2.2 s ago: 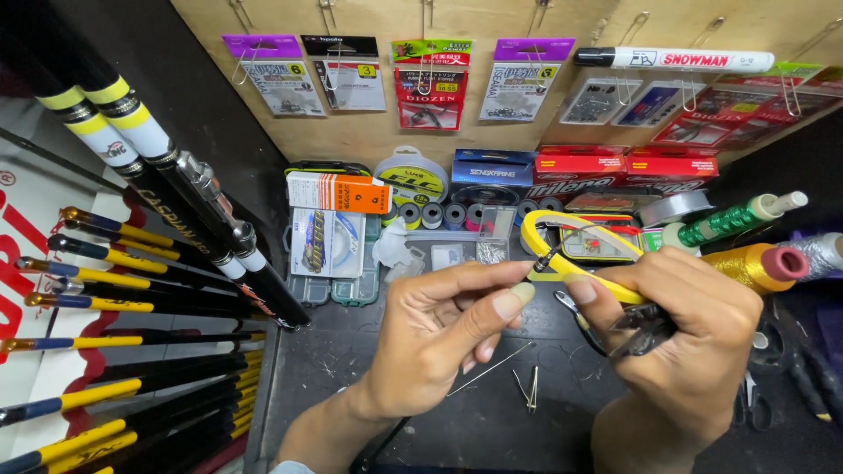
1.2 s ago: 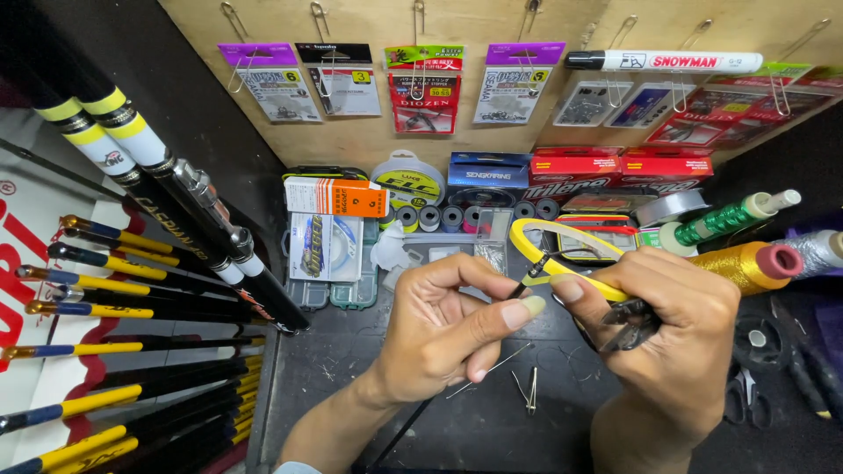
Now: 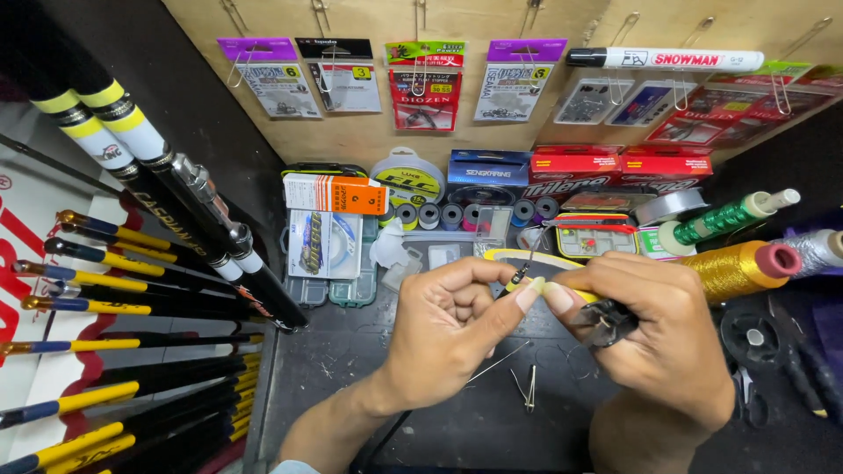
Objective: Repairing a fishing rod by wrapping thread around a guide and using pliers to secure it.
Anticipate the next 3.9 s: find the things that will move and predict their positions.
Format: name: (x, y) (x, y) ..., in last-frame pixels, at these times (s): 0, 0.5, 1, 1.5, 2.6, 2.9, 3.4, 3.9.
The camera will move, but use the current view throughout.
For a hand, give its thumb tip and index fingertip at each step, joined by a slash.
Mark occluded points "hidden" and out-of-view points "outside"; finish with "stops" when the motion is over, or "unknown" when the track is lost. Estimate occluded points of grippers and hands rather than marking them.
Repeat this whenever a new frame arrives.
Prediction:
thin black fishing rod: (507, 290) (507, 289) (506, 298) (506, 307) (486, 329) (488, 345) (488, 348) (493, 353)
yellow tape roll: (540, 273) (507, 287) (555, 308) (556, 331) (556, 242) (555, 236) (567, 251) (573, 267)
black thread snips: (606, 324) (630, 270) (595, 250) (592, 266) (653, 283) (660, 304) (668, 316) (660, 331)
left hand: (530, 298)/(521, 288) (531, 297)/(524, 285) (537, 303)/(529, 289) (545, 308)/(538, 297) (481, 286)/(503, 234) (472, 288)/(515, 242) (465, 287)/(519, 251) (471, 290)/(527, 256)
right hand: (554, 295)/(555, 307) (618, 334)/(595, 261) (557, 277)/(565, 221) (552, 289)/(622, 265) (535, 305)/(577, 292) (527, 306)/(592, 299) (552, 311)/(600, 311) (568, 309)/(602, 320)

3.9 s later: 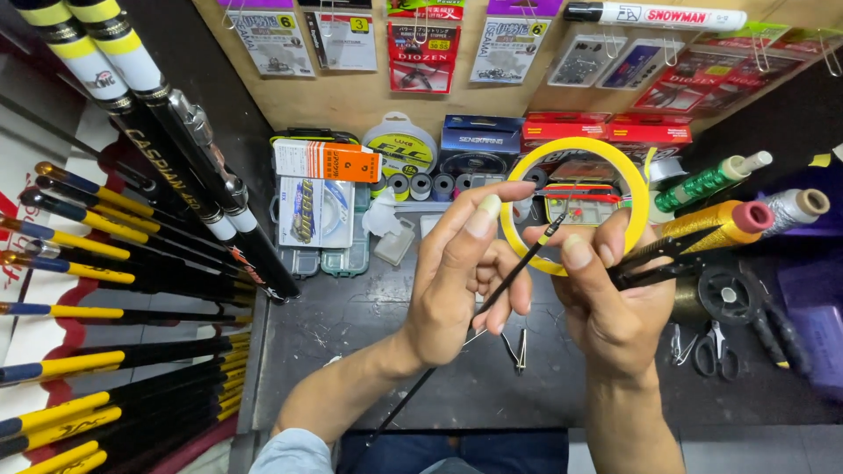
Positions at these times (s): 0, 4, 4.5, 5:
thin black fishing rod: (501, 288) (448, 401) (441, 407) (483, 386)
yellow tape roll: (576, 207) (586, 246) (584, 247) (640, 217)
black thread snips: (659, 261) (677, 284) (673, 288) (713, 282)
right hand: (571, 247)/(603, 256) (560, 270)/(609, 277) (559, 272)/(610, 286) (620, 238)/(677, 255)

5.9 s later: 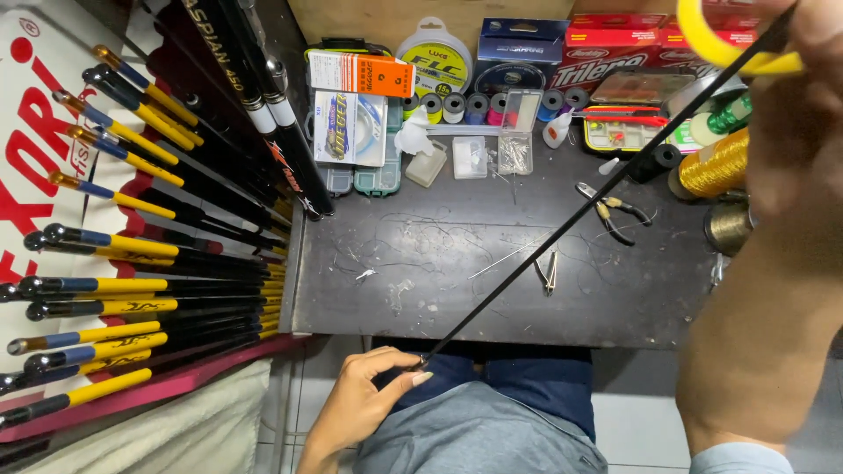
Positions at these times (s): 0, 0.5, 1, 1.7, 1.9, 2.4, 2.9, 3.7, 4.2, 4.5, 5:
thin black fishing rod: (553, 240) (490, 272) (488, 253) (503, 230) (506, 231) (512, 197) (531, 145) (454, 200) (522, 100) (443, 200) (443, 190)
yellow tape roll: (744, 33) (573, 167) (555, 169) (578, 141) (584, 139) (646, 120) (684, 63) (645, 55) (612, 69) (609, 61) (605, 57)
black thread snips: (697, 186) (653, 228) (610, 229) (635, 197) (641, 198) (689, 167) (824, 119) (754, 120) (681, 141) (663, 136) (650, 136)
left hand: (426, 374)/(428, 366) (475, 311)/(471, 296) (505, 252)/(500, 237) (527, 227)/(519, 207) (527, 225)/(528, 209) (541, 191)/(539, 169) (569, 121)/(563, 97) (560, 54)/(541, 107) (519, 28)/(547, 89) (565, 53)/(549, 90) (548, 38)/(538, 86)
right hand: (816, 29)/(781, 8) (539, 229)/(600, 230) (527, 231)/(571, 230) (547, 200)/(593, 198) (553, 199)/(597, 197) (655, 139)/(617, 175) (764, 68)/(716, 90) (695, 69)/(677, 70) (621, 86)/(622, 85) (613, 80)/(611, 82) (600, 79)/(600, 81)

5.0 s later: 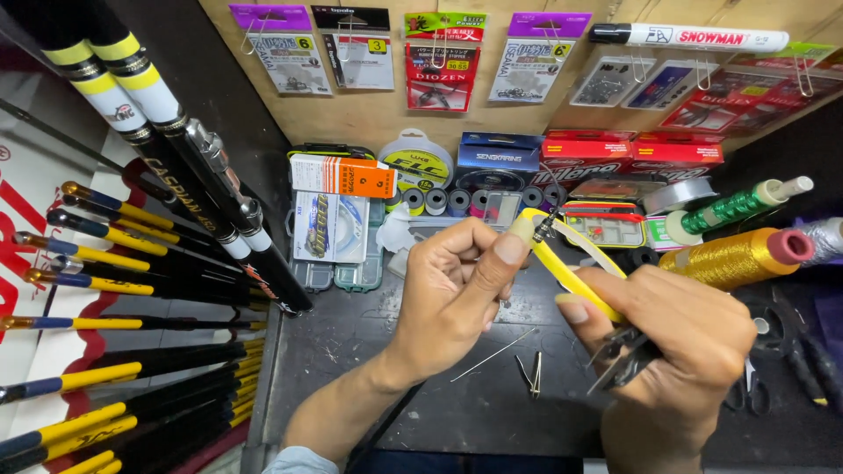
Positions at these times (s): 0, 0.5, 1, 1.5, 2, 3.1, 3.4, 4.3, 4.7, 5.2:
thin black fishing rod: (411, 399) (500, 297) (418, 398) (417, 395) (502, 287) (538, 263) (545, 266) (508, 301) (535, 265) (552, 248)
yellow tape roll: (574, 263) (583, 274) (584, 268) (578, 268) (591, 287) (621, 229) (619, 227) (603, 227) (619, 287) (587, 287)
black thread snips: (622, 359) (638, 373) (645, 360) (630, 356) (632, 399) (690, 305) (686, 301) (702, 300) (712, 373) (665, 385)
left hand: (517, 246)/(509, 276) (500, 245)/(526, 280) (524, 253)/(527, 282) (524, 250)/(517, 284) (499, 235)/(522, 276) (537, 284)/(542, 265) (546, 287)/(546, 271) (514, 265)/(542, 269) (530, 288)/(548, 274) (522, 270)/(536, 296)
right hand: (569, 293)/(571, 279) (581, 306)/(587, 289) (591, 296)/(589, 279) (580, 293)/(579, 280) (578, 327)/(581, 307) (573, 270)/(638, 276) (569, 265)/(635, 270) (649, 260)/(625, 269) (644, 312)/(633, 281) (600, 314)/(592, 287)

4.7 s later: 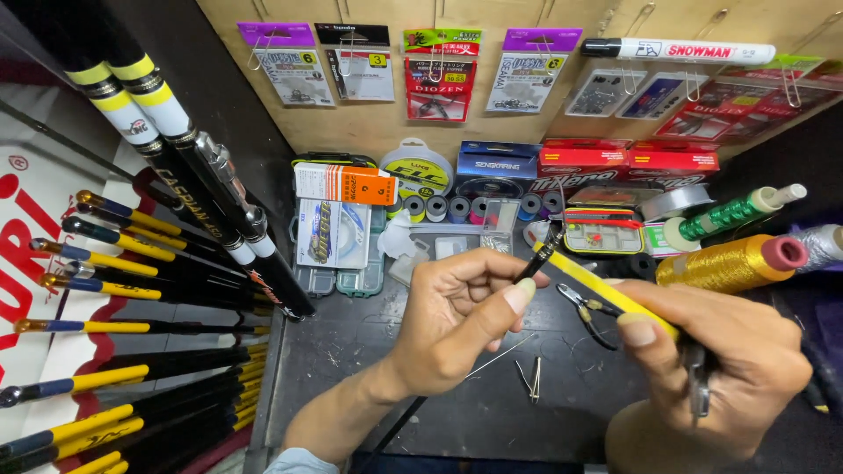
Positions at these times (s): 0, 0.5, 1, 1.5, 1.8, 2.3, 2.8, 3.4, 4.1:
thin black fishing rod: (527, 271) (543, 254) (546, 252) (539, 248) (543, 250) (543, 246) (544, 245) (539, 250) (494, 303)
yellow tape roll: (609, 292) (575, 292) (573, 289) (585, 295) (583, 294) (575, 288) (577, 288) (572, 279) (581, 256)
black thread snips: (697, 375) (649, 386) (643, 383) (652, 385) (644, 382) (639, 379) (640, 378) (632, 366) (631, 334)
left hand: (522, 293)/(540, 280) (513, 276)/(528, 301) (519, 269)/(537, 295) (516, 259)/(535, 287) (518, 265)/(531, 292) (521, 264)/(534, 286) (520, 265)/(535, 287) (516, 263)/(538, 289) (515, 254)/(534, 293)
right hand: (631, 317)/(622, 287) (587, 318)/(581, 293) (585, 311)/(578, 285) (592, 313)/(588, 285) (589, 311)/(582, 280) (583, 307)/(581, 279) (584, 306)/(579, 274) (577, 295)/(579, 272) (582, 270)/(585, 288)

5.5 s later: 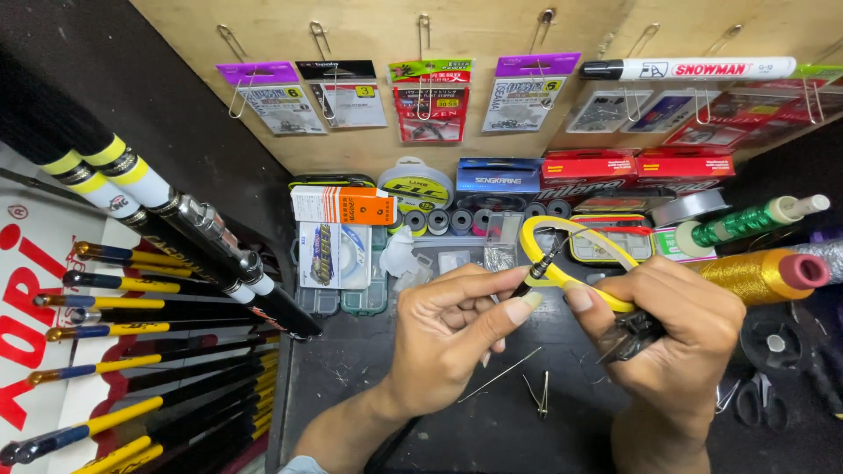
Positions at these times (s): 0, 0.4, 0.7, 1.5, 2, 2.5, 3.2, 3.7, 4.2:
thin black fishing rod: (522, 290) (529, 294) (529, 303) (534, 314) (514, 327) (517, 339) (520, 345) (509, 334) (490, 354)
yellow tape roll: (580, 261) (582, 265) (583, 269) (575, 281) (573, 365) (583, 358) (591, 364) (557, 339) (600, 263)
black thread snips: (630, 337) (630, 338) (631, 345) (626, 346) (678, 356) (633, 318) (595, 311) (614, 381) (581, 327)
left hand: (525, 310)/(526, 274) (525, 317)/(533, 282) (533, 321)/(522, 308) (547, 330)/(543, 313) (548, 329)/(538, 327) (556, 343)/(545, 329) (560, 345)/(552, 336) (552, 342)/(546, 327) (492, 307)/(529, 310)
right hand: (575, 282)/(591, 302) (576, 285)/(594, 304) (578, 288)/(593, 310) (572, 300)/(592, 324) (618, 315)/(605, 309) (612, 351)/(639, 303) (563, 332)/(655, 304) (574, 390)/(557, 370) (551, 290)/(553, 288)

